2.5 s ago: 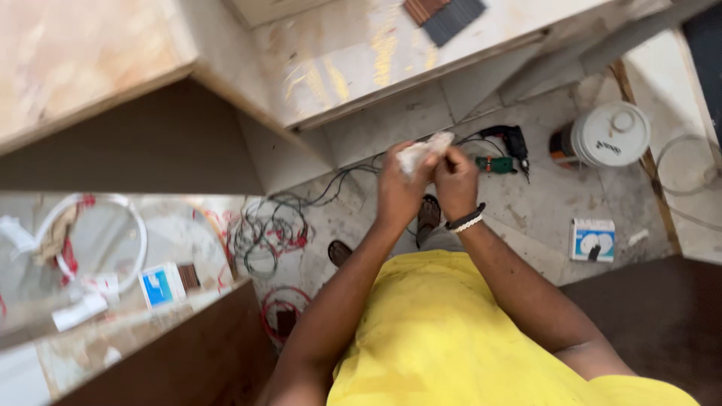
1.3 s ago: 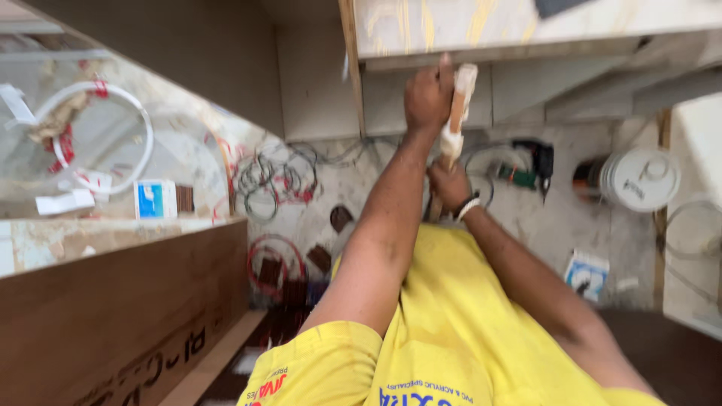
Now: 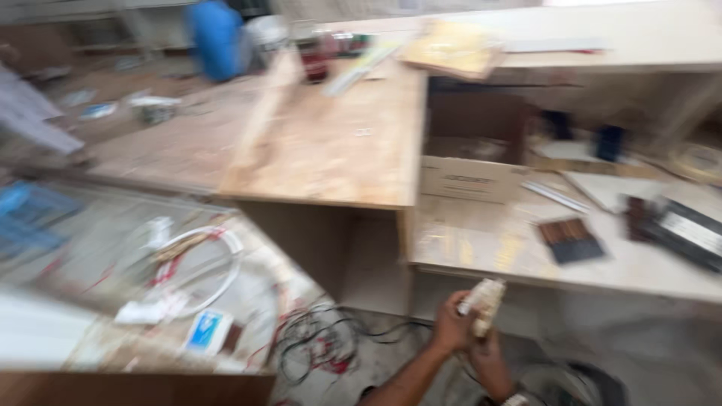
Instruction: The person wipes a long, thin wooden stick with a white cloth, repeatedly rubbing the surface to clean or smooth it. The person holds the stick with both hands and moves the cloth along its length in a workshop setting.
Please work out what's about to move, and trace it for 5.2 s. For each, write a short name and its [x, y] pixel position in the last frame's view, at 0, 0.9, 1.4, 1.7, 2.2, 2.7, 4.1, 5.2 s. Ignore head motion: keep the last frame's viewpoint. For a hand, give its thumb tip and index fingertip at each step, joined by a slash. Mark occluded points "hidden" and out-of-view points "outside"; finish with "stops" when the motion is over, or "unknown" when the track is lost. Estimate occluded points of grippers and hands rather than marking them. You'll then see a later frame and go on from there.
long thin wooden stick: [483, 316] [400, 324] [398, 327] [394, 322] [409, 333] [450, 340] [385, 293] [320, 328]
white cloth: [485, 302] [422, 291] [416, 308] [410, 309] [415, 330] [461, 332] [385, 279] [367, 287]
left hand: [480, 307]/[474, 296] [410, 323]/[405, 324] [395, 329]/[396, 328] [398, 335]/[394, 326] [403, 334]/[398, 336] [443, 361]/[436, 342] [372, 294]/[375, 298] [356, 291]/[359, 280]
right hand: [468, 334]/[475, 319] [415, 284]/[418, 273] [404, 304]/[408, 291] [402, 303]/[403, 294] [394, 327]/[398, 325] [451, 324]/[452, 314] [387, 282]/[397, 266] [394, 273]/[381, 264]

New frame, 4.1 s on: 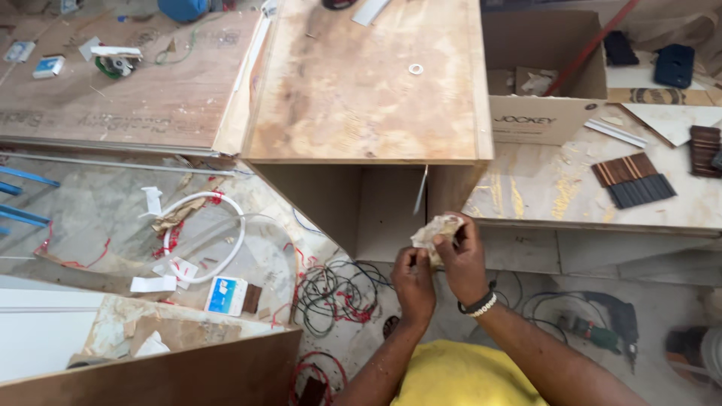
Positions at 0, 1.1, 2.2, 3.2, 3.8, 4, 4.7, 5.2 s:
long thin wooden stick: [438, 248] [370, 291] [405, 236] [459, 231] [473, 250] [448, 242] [408, 247] [412, 242]
white cloth: [435, 235] [417, 244] [398, 224] [447, 225] [451, 239] [427, 225] [394, 246] [401, 237]
left hand: [423, 251]/[424, 254] [409, 250]/[408, 238] [406, 219]/[412, 230] [460, 218]/[454, 216] [454, 229]/[464, 235] [433, 212]/[445, 226] [406, 245]/[406, 241] [394, 227]/[405, 234]
right hand: [440, 237]/[448, 219] [444, 226]/[427, 218] [420, 197]/[414, 214] [459, 195]/[456, 193] [492, 215]/[468, 227] [479, 224]/[446, 224] [436, 203]/[424, 218] [425, 212]/[421, 223]

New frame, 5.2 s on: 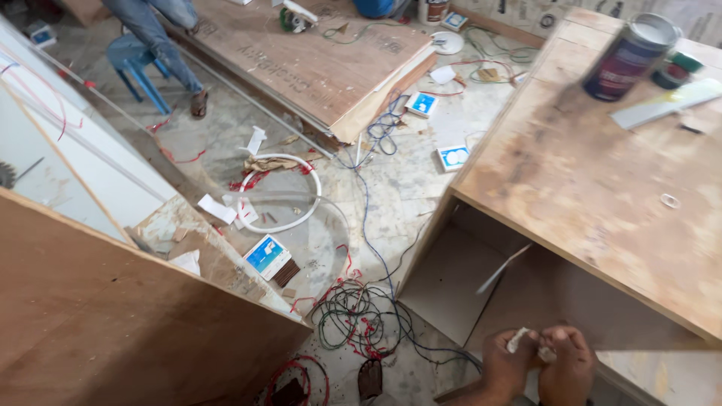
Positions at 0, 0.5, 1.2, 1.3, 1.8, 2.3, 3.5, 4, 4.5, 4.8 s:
long thin wooden stick: [537, 355] [475, 361] [450, 324] [461, 324] [490, 376] [431, 375] [449, 319] [426, 342] [415, 370] [422, 364]
white cloth: [525, 342] [479, 320] [451, 304] [461, 303] [497, 343] [433, 361] [471, 353] [459, 348] [428, 363] [434, 363]
left hand: [533, 331]/[539, 344] [489, 318]/[492, 328] [460, 298]/[456, 309] [469, 299]/[461, 312] [510, 338]/[498, 343] [434, 335]/[425, 345] [447, 348]/[433, 314] [472, 344]/[456, 346] [432, 338]/[418, 345] [420, 331]/[411, 334]
right hand: [563, 331]/[549, 339] [489, 321]/[484, 334] [452, 323]/[455, 347] [460, 325]/[460, 345] [487, 369]/[486, 381] [428, 383]/[441, 399] [488, 363]/[469, 366] [473, 346]/[466, 370] [432, 381]/[442, 393] [450, 400]/[427, 376]

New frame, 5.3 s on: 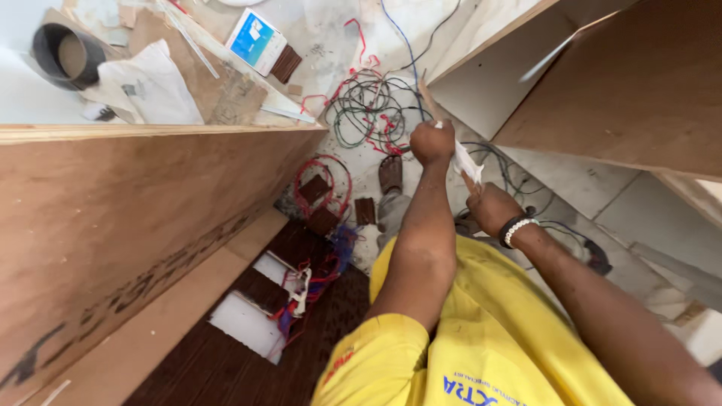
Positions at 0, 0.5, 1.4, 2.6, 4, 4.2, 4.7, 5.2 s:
long thin wooden stick: [449, 141] [443, 195] [542, 190] [445, 163] [443, 141] [447, 133] [544, 159] [571, 170]
white cloth: [464, 159] [468, 213] [543, 185] hidden [454, 113] [456, 109] [563, 145] [599, 158]
left hand: [446, 119]/[436, 124] [384, 89]/[371, 103] [547, 204]/[542, 190] [443, 124]/[439, 137] [430, 125]/[456, 127] [432, 126]/[446, 119] [544, 170]/[541, 158] [571, 169]/[568, 163]
right hand: [472, 194]/[464, 168] [485, 245]/[483, 238] [539, 178]/[533, 186] [453, 153]/[463, 175] [549, 291]/[496, 281] [592, 178]/[518, 176] [557, 127]/[551, 116] [575, 139]/[568, 138]

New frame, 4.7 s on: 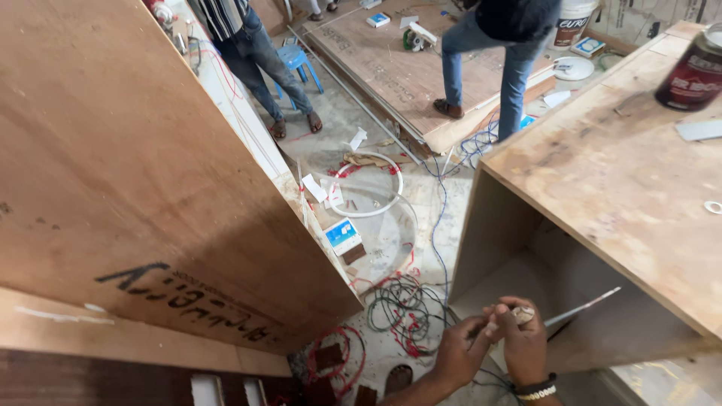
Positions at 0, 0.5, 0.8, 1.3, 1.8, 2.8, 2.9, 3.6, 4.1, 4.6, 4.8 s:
long thin wooden stick: [496, 327] [523, 344] [529, 337] [478, 313] [482, 329] [479, 355] [473, 330] [485, 329] [475, 339] [471, 336] [486, 340]
white cloth: [508, 319] [541, 338] [529, 339] [503, 319] [484, 323] [504, 352] [503, 330] [507, 331] [506, 343] [506, 335] [524, 335]
left hand: [491, 331]/[493, 325] [518, 340]/[519, 337] [520, 339]/[517, 330] [486, 299]/[493, 310] [486, 311]/[483, 327] [427, 286]/[417, 288] [456, 310]/[447, 305] [501, 337]/[501, 321] [496, 344]/[498, 332] [503, 348]/[498, 323] [495, 337]/[500, 328]
right hand: [504, 307]/[503, 300] [524, 321]/[520, 321] [548, 313]/[546, 312] [510, 306]/[501, 312] [492, 326]/[484, 340] [569, 331]/[562, 360] [568, 314]/[561, 338] [550, 315]/[550, 323] [536, 323]/[536, 334] [569, 309]/[564, 324] [520, 325]/[517, 325]

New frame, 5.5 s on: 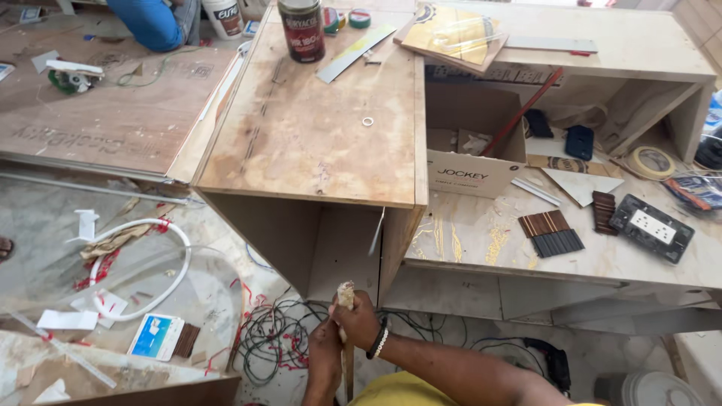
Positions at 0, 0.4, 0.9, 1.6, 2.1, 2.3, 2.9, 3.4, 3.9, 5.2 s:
long thin wooden stick: [347, 338] [353, 301] [378, 305] [420, 299] [449, 294] [457, 297] [442, 300] [433, 301] [436, 288] [455, 304]
white cloth: [345, 297] [359, 278] [393, 296] [437, 287] [490, 286] [481, 289] [435, 301] [441, 300] [452, 283] [463, 293]
left hand: [331, 316]/[347, 326] [350, 312]/[346, 302] [366, 299]/[372, 300] [407, 295]/[412, 287] [445, 283]/[457, 283] [444, 282]/[453, 291] [432, 289]/[438, 296] [436, 296]/[442, 293] [442, 288]/[443, 285] [458, 290]/[446, 309]
right hand: [332, 306]/[334, 313] [339, 285]/[345, 292] [364, 305]/[383, 317] [427, 272]/[424, 284] [488, 271]/[473, 287] [474, 274]/[465, 291] [481, 268]/[467, 285] [457, 265]/[446, 276] [445, 266]/[438, 276] [499, 236]/[480, 251]

